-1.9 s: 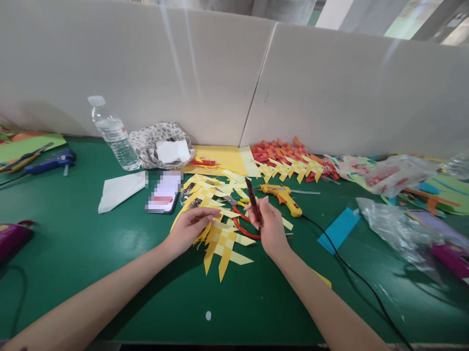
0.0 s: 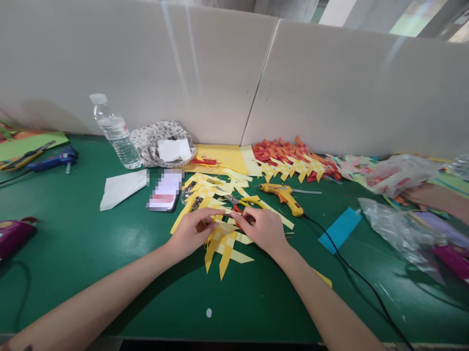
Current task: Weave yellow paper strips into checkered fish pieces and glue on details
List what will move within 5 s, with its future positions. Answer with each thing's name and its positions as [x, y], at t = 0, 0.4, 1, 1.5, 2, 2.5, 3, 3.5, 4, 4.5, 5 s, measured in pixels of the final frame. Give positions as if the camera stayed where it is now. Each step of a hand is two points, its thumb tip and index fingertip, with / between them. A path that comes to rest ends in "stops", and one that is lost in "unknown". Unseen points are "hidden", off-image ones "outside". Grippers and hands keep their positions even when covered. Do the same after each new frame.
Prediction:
dark red craft knife: [239, 215] [242, 214] [242, 207] [245, 207] [251, 200] [266, 194] [255, 203] [240, 215] [236, 214] [233, 212] [232, 216]
yellow thread tassel: [211, 229] [209, 227] [213, 238] [212, 239] [213, 230] [205, 233] [207, 251] [206, 229] [205, 232] [207, 225] [208, 227]
left hand: [215, 223]/[226, 213] [217, 222]/[221, 213] [224, 243]/[231, 237] [227, 241]/[227, 235] [220, 228]/[221, 227] [214, 206]/[213, 211] [229, 230]/[229, 236] [210, 203]/[212, 205] [213, 208]/[215, 215] [218, 212]/[214, 212] [217, 212]/[214, 226]
right hand: [232, 213]/[248, 225] [234, 210]/[247, 221] [226, 220]/[246, 223] [226, 222]/[248, 223] [228, 228]/[249, 223] [245, 203]/[262, 214] [230, 220]/[252, 222] [236, 216]/[245, 225] [233, 216]/[241, 220] [232, 214]/[240, 223] [229, 218]/[237, 222]

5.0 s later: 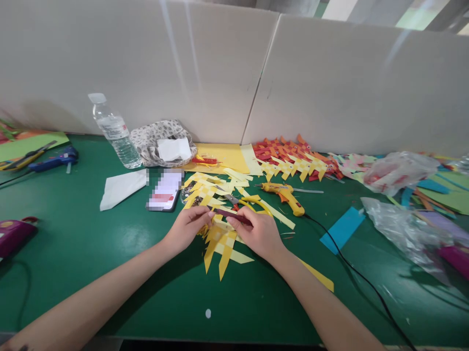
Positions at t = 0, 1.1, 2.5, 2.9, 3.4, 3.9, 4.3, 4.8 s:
left hand: [216, 211]/[213, 226] [217, 213]/[220, 214] [219, 218]/[220, 207] [208, 203]/[212, 212] [218, 213]/[216, 210] [216, 213]/[217, 213] [222, 219]/[217, 216] [220, 225]/[222, 232]

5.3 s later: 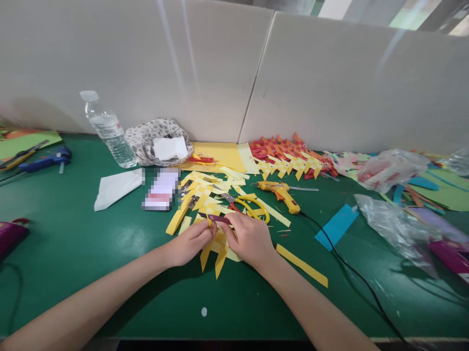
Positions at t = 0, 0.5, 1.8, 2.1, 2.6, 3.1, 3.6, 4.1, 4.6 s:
dark red craft knife: [223, 220] [225, 217] [252, 198] [240, 211] [230, 215] [228, 217] [225, 217] [224, 221] [222, 225]
yellow thread tassel: [210, 225] [211, 223] [210, 224] [206, 216] [207, 216] [206, 217] [210, 222] [211, 227] [212, 233]
left hand: [215, 228]/[210, 240] [213, 228]/[210, 238] [212, 230]/[208, 240] [208, 221]/[205, 231] [209, 219]/[205, 230] [208, 218]/[205, 229] [213, 225]/[208, 235] [214, 232]/[209, 242] [216, 237]/[210, 250]
right hand: [222, 221]/[226, 223] [226, 219]/[229, 220] [251, 199]/[252, 202] [239, 215]/[241, 212] [233, 218]/[236, 214] [231, 219]/[236, 219] [228, 218]/[231, 219] [226, 222]/[232, 225] [225, 225]/[230, 228]

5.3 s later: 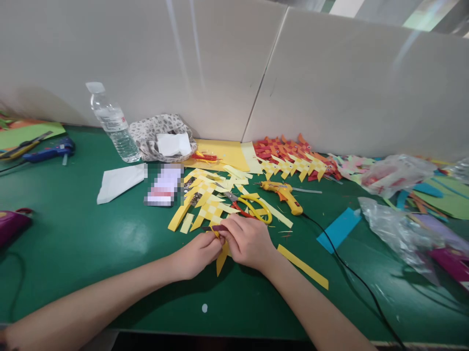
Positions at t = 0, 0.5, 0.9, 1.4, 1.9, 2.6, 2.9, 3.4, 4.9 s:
dark red craft knife: [221, 228] [214, 224] [222, 215] [224, 213] [223, 214] [227, 211] [227, 212] stops
yellow thread tassel: [216, 235] [214, 231] [213, 221] [213, 218] stops
left hand: [225, 239]/[212, 253] [224, 237]/[214, 250] [219, 225]/[211, 234] [215, 221]/[206, 229] [217, 219]/[205, 229] [213, 219]/[202, 227] [211, 220]/[201, 227] [212, 228]/[206, 231] [214, 225]/[207, 231]
right hand: [224, 230]/[222, 230] [219, 227]/[219, 220] [230, 216]/[226, 209] stops

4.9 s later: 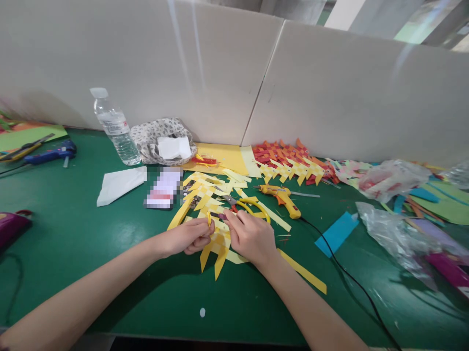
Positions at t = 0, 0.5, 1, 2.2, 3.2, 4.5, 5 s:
dark red craft knife: [222, 216] [218, 219] [224, 216] [226, 216] [225, 218] [226, 218] [242, 206]
yellow thread tassel: [210, 219] [212, 225] [212, 222] [211, 221] [213, 225] [213, 225] [215, 233]
left hand: [212, 228]/[206, 233] [215, 234]/[209, 238] [215, 227]/[206, 234] [214, 228]/[205, 235] [215, 232]/[208, 238] [216, 232]/[209, 238] [218, 238]/[209, 246]
right hand: [230, 220]/[225, 211] [228, 222]/[221, 213] [233, 219]/[227, 210] [233, 219]/[230, 210] [232, 219]/[228, 212] [234, 220]/[228, 211] [247, 211]/[245, 204]

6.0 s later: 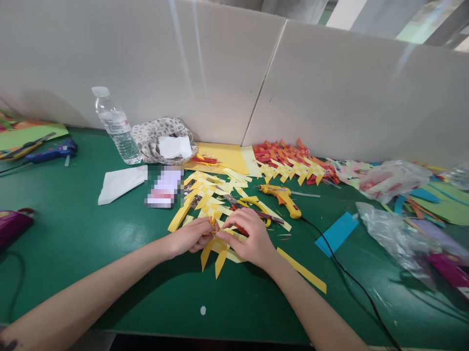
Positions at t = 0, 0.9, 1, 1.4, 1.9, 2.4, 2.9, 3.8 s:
yellow thread tassel: [213, 225] [212, 244] [215, 245] [211, 246] [205, 244] [206, 235] [207, 244] [205, 228]
left hand: [216, 228]/[210, 232] [216, 254]/[200, 249] [215, 255]/[199, 248] [220, 250]/[200, 248] [220, 243]/[196, 246] [216, 231]/[213, 255] [217, 235]/[212, 260] [219, 225]/[216, 234]
right hand: [218, 233]/[225, 230] [219, 240]/[213, 229] [220, 247]/[213, 229] [236, 214]/[239, 210] [234, 231]/[237, 241] [222, 249]/[222, 231] [213, 231]/[225, 214] [267, 194]/[267, 198]

